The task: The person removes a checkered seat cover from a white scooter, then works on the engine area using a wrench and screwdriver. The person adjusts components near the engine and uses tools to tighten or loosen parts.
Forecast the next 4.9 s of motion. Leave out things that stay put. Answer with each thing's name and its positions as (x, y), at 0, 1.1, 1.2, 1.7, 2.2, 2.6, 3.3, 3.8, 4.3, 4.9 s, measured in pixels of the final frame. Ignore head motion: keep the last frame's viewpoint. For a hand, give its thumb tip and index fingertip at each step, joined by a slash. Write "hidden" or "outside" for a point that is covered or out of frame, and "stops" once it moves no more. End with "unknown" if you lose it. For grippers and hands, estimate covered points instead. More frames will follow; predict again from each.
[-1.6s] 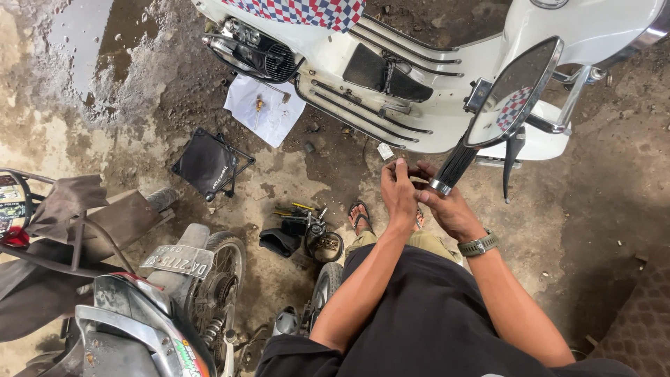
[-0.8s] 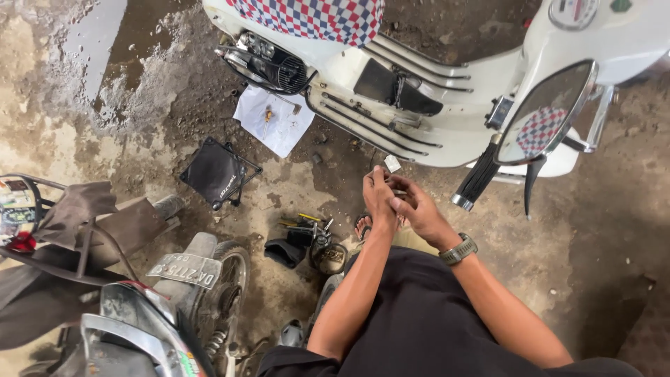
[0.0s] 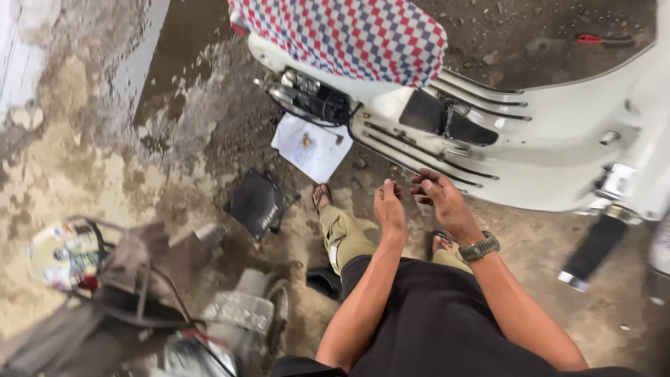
left hand: (387, 184)/(399, 189) (286, 147)/(294, 154) (287, 144)/(295, 152) (276, 117)/(283, 126) (267, 94)/(273, 97) (260, 83)/(268, 83) (285, 78)/(293, 74) (296, 79)/(301, 70) stops
right hand: (425, 181)/(421, 170) (319, 139)/(324, 142) (320, 135)/(325, 139) (325, 112)/(325, 113) (331, 109)/(330, 107) (328, 135)/(334, 132) (289, 127)/(290, 121) (287, 120)/(293, 116) (290, 127)/(294, 123) (292, 128)/(293, 123)

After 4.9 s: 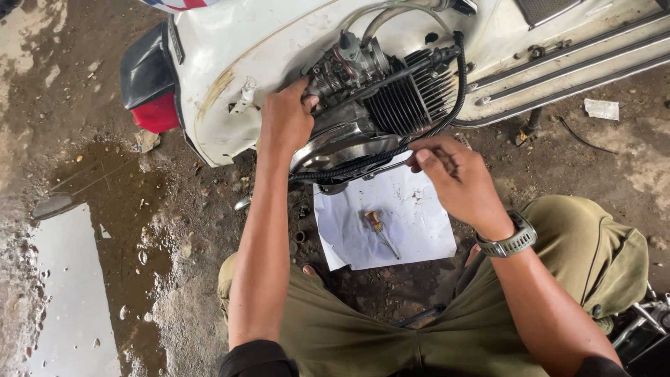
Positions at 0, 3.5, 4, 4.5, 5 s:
left hand: (314, 98)/(306, 80) (297, 100)/(299, 79) (320, 116)/(307, 96) (391, 161)/(392, 153) (380, 226)/(357, 216)

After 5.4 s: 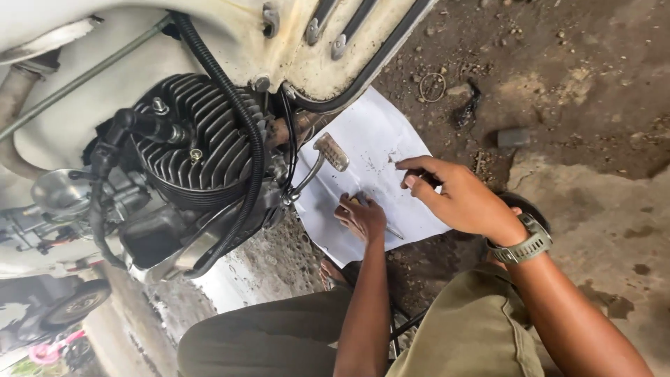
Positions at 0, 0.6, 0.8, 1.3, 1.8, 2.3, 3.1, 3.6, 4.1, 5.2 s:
chrome ratchet wrench with socket extension: hidden outside outside outside outside outside (556, 174) (397, 113) (390, 114) (366, 102)
left hand: (366, 202)/(345, 197) (411, 177)/(396, 163) (501, 186)/(505, 171) (509, 205)/(513, 197) (492, 205)/(496, 196) (486, 210)/(491, 200) (401, 183)/(409, 177) (366, 178)/(375, 172) (364, 174)/(371, 169) (369, 169)/(375, 166)
right hand: (410, 180)/(394, 166) (453, 192)/(443, 178) (540, 199)/(536, 179) outside outside outside (544, 200)/(533, 183) (389, 119)/(375, 123) (379, 121)/(366, 124) (373, 118)/(360, 111)

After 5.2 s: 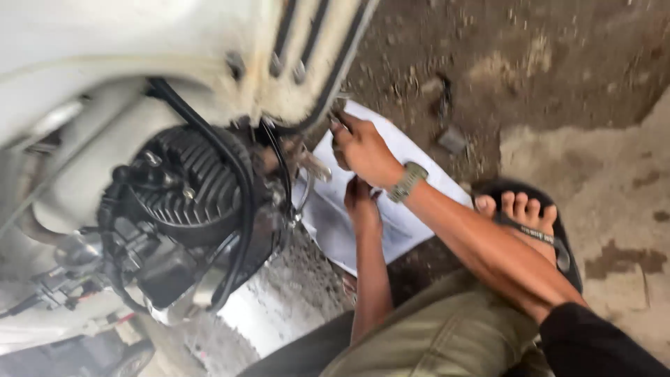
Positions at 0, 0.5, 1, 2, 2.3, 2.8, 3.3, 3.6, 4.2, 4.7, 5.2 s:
chrome ratchet wrench with socket extension: (338, 118) (342, 115) (325, 118) (340, 97) (347, 97) (342, 106) (341, 112) (342, 89) (352, 118) (357, 132) (353, 159)
left hand: (362, 181)/(368, 178) (355, 172)/(360, 170) (350, 177)/(354, 174) (361, 179)/(365, 172) (363, 183)/(364, 175) (363, 179)/(364, 174) (361, 178)/(358, 167) (359, 179)/(359, 170) (359, 183)/(362, 177) (366, 185)/(369, 181) (359, 188)/(367, 188)
right hand: (351, 132)/(339, 129) (344, 130)/(337, 115) (338, 126)/(328, 112) (347, 104)/(339, 85) (354, 110)/(349, 91) (362, 123)/(357, 117) (345, 115)/(337, 92) (353, 107)/(346, 87) (363, 145)/(359, 124) (369, 158)/(366, 140) (365, 183)/(360, 164)

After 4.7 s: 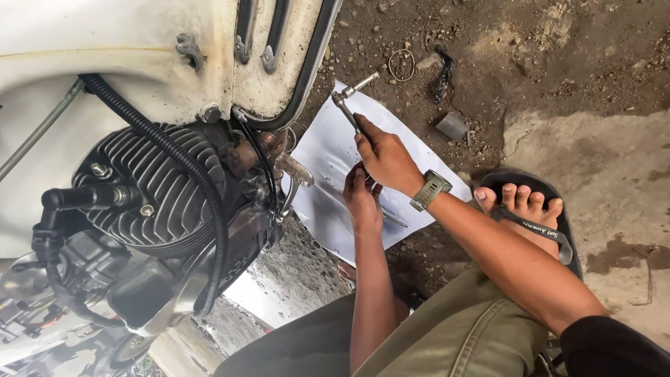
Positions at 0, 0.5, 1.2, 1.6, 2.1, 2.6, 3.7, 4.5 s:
yellow-handled screwdriver: (385, 214) (385, 214) (361, 209) (322, 263) outside outside outside outside
chrome ratchet wrench with socket extension: (348, 113) (345, 140) (360, 148) stops
left hand: (359, 168)/(364, 163) (353, 170)/(361, 170) (363, 193)/(347, 196) (344, 219)/(344, 215) (267, 315)/(266, 307) (215, 356)/(232, 333) (206, 344)/(208, 325) (205, 350)/(207, 321)
right hand: (361, 142)/(358, 121) (359, 166)/(353, 145) (381, 187)/(378, 176) (366, 214)/(372, 212) (239, 329)/(240, 307) (188, 358)/(196, 339) (252, 350)/(254, 335) (259, 349)/(263, 335)

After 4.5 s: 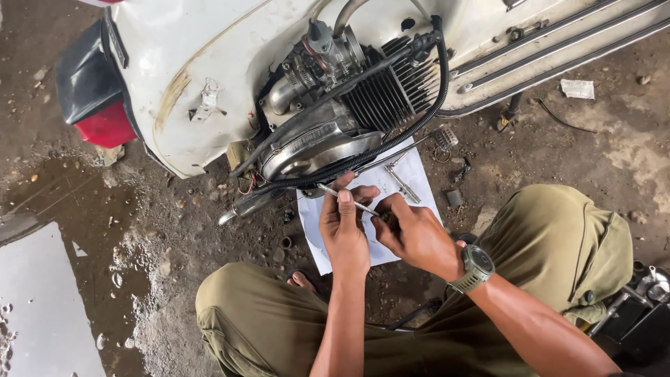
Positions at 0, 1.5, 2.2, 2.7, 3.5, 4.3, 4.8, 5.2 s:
yellow-handled screwdriver: (368, 212) (367, 212) (405, 185) (412, 197) (410, 202) (414, 201) (358, 198) (327, 208)
left hand: (343, 192)/(352, 175) (345, 194)/(354, 181) (408, 212)/(392, 174) (406, 211)/(398, 204) (403, 216)/(398, 217) (404, 215)/(401, 211) (344, 215)/(363, 201) (323, 242)/(327, 214)
right hand: (375, 221)/(381, 213) (379, 223)/(383, 216) (403, 190)/(398, 188) (399, 194)/(400, 211) (407, 189)/(409, 197) (413, 193)/(417, 201) (404, 178)/(408, 183) (404, 182)/(404, 171)

